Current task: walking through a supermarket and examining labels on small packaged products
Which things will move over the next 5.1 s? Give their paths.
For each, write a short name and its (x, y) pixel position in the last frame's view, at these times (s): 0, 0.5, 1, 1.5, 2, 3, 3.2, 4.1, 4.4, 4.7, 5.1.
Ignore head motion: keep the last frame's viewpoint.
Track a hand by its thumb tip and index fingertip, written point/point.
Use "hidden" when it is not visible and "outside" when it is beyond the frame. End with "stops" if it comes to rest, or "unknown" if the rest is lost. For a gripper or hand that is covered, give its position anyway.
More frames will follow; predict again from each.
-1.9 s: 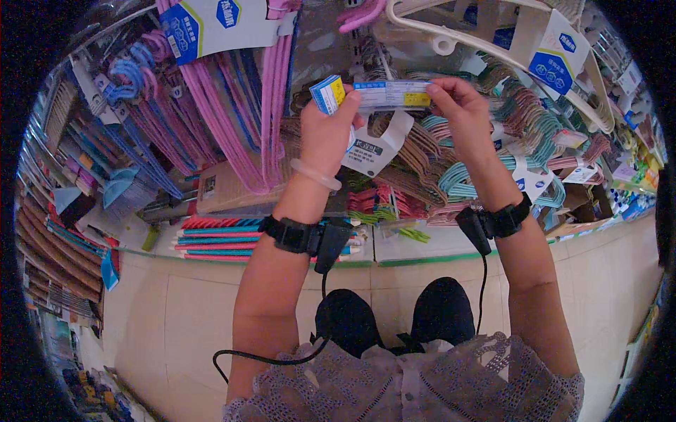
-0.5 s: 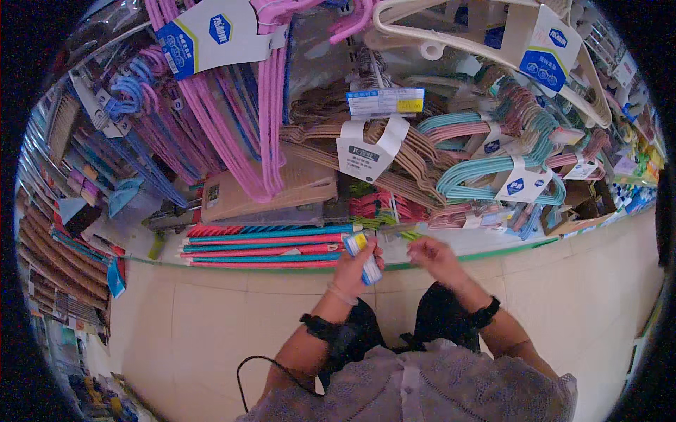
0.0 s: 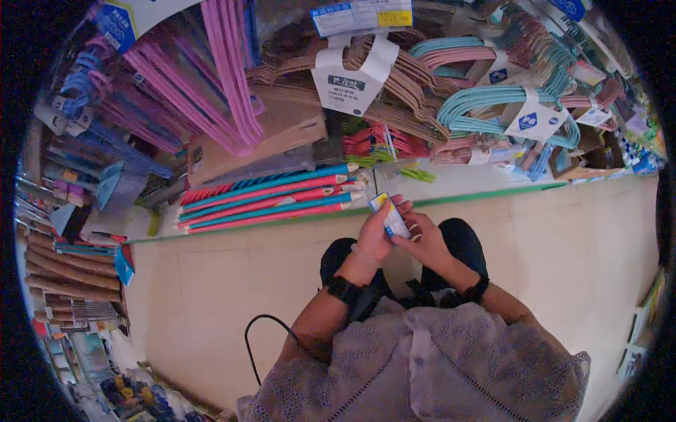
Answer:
stack of blue, white and yellow price labels: (390, 217) (393, 222) (394, 223) (391, 222) (389, 228) (406, 216) (406, 217) (408, 225) stops
left hand: (385, 201)/(400, 198) (386, 207)/(400, 206) (373, 202)/(401, 205) (363, 202)/(398, 203) (389, 217)/(398, 213) (395, 222)/(399, 212) (392, 215)/(398, 209) stops
right hand: (396, 239)/(405, 214) (399, 242)/(405, 215) (398, 245)/(406, 218) (398, 243)/(407, 218) (401, 237)/(404, 224) (430, 211)/(426, 205) (428, 214)/(425, 201) (430, 223)/(426, 209) stops

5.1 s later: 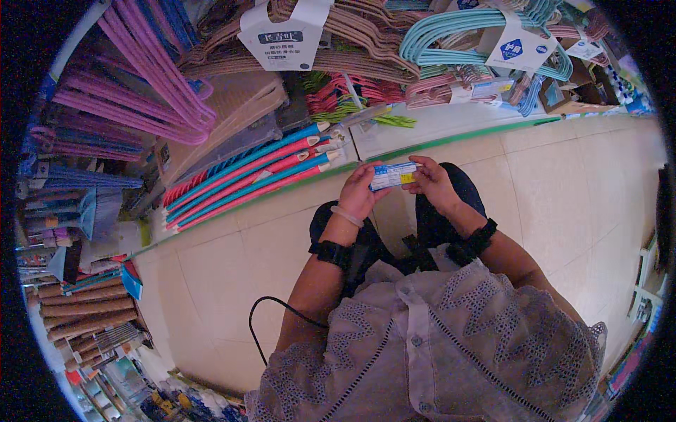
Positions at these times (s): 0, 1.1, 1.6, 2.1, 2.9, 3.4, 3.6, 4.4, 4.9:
stack of blue, white and yellow price labels: (393, 176) (394, 179) (395, 179) (394, 177) (403, 182) (401, 178) (408, 194) hidden hidden
right hand: (415, 173)/(410, 159) (416, 176)/(409, 161) (416, 176)/(409, 164) (411, 177)/(409, 159) (405, 182)/(402, 176) (409, 179)/(411, 176) (401, 205)/(401, 199) (396, 289)/(393, 272) outside

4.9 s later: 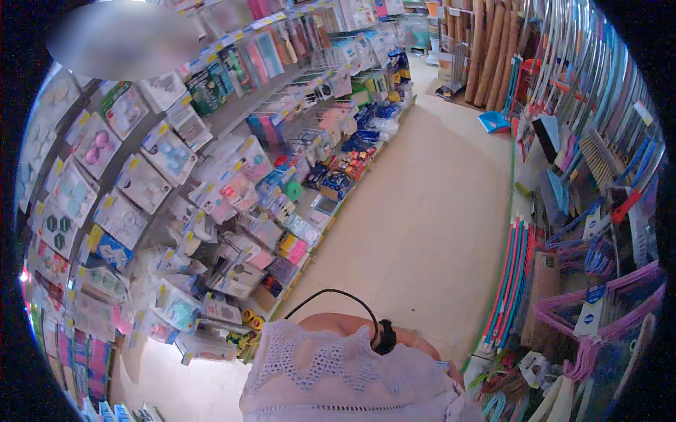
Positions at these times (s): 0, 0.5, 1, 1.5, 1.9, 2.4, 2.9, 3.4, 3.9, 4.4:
stack of blue, white and yellow price labels: hidden (410, 352) (391, 361) (372, 367) (378, 379) (359, 362) (375, 350) (366, 357) (339, 382) (301, 407)
left hand: (438, 374)/(441, 373) (401, 370)/(402, 366) (385, 378)/(387, 375) (362, 378)/(370, 372) (367, 380)/(375, 374) (347, 365)/(352, 364) (354, 349)/(362, 339) (350, 359)/(356, 351) (320, 382)/(327, 378) (297, 405)/(298, 397)
right hand: (434, 357)/(441, 352) (415, 356)/(424, 348) (391, 364)/(394, 352) (386, 363)/(386, 354) (391, 366)/(385, 362) (371, 353)/(363, 346) (391, 345)/(383, 337) (376, 353)/(374, 342) (346, 383)/(349, 372) (295, 415)/(299, 403)

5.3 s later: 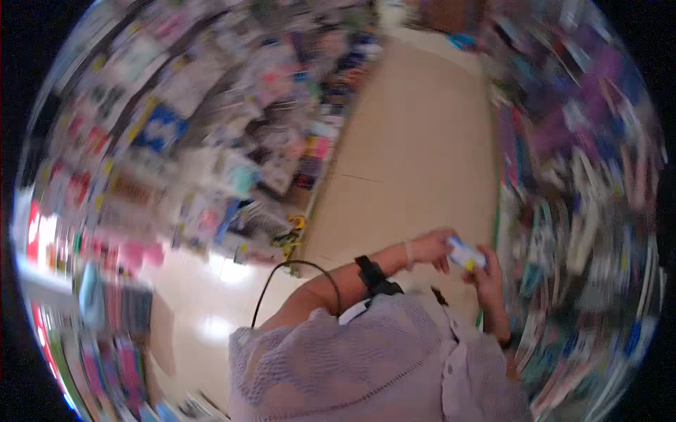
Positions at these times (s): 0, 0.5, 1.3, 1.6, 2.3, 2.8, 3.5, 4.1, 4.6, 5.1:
stack of blue, white and yellow price labels: (466, 255) (447, 283) (425, 397) outside outside outside outside outside outside outside
left hand: (452, 248)/(458, 245) (439, 272)/(447, 271) (427, 389)/(436, 387) (408, 420)/(411, 418) outside outside outside outside outside outside
right hand: (474, 272)/(477, 253) (453, 304)/(466, 285) (418, 412)/(435, 406) outside outside outside outside outside outside outside

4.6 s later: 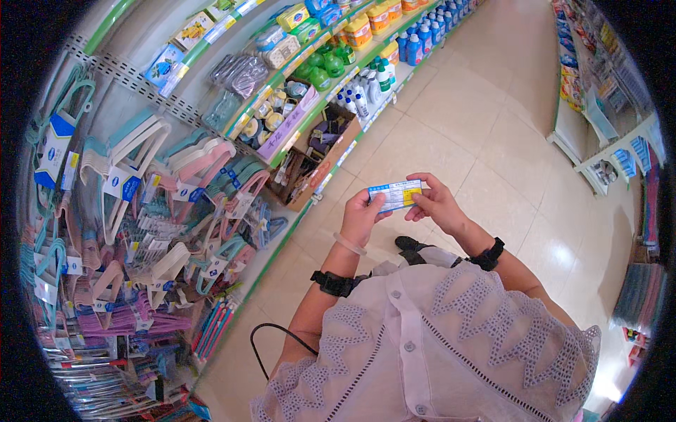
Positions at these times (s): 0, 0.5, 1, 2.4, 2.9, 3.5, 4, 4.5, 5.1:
stack of blue, white and yellow price labels: (395, 195) (393, 198) (369, 206) (362, 213) (368, 216) (372, 212) (355, 210) (329, 224) (313, 232)
left hand: (381, 195)/(386, 192) (378, 199)/(383, 197) (356, 208)/(361, 206) (351, 212)/(354, 210) (358, 215)/(361, 214) (361, 215)/(364, 211) (354, 225)/(353, 217) (335, 240)/(333, 234) (328, 245)/(325, 240)
right hand: (414, 195)/(409, 179) (409, 198)/(404, 187) (382, 201)/(378, 201) (375, 204)/(373, 203) (378, 208)/(376, 207) (382, 206)/(379, 206) (368, 202)/(365, 203) (341, 214)/(340, 216) (330, 218)/(331, 219)

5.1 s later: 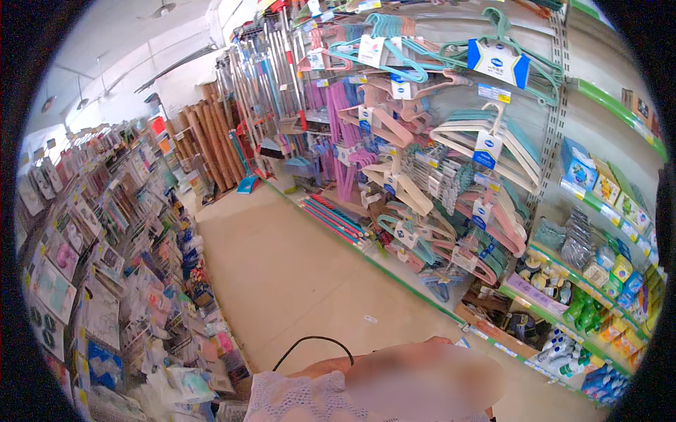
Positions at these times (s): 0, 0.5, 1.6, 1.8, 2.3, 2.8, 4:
stack of blue, white and yellow price labels: (463, 344) (452, 352) (460, 362) (471, 371) (486, 392) (485, 399) (484, 402)
left hand: (451, 358)/(454, 355) (441, 356)/(447, 345) (454, 360)/(461, 350) (465, 369)/(474, 360) (482, 386)/(492, 380) (481, 393)/(492, 388) (481, 394)/(492, 388)
right hand: (474, 358)/(472, 358) (466, 352)/(465, 351) (501, 379)/(498, 378) (492, 390)/(488, 387) (487, 406)/(489, 401) (484, 412)/(491, 406) (481, 415)/(492, 408)

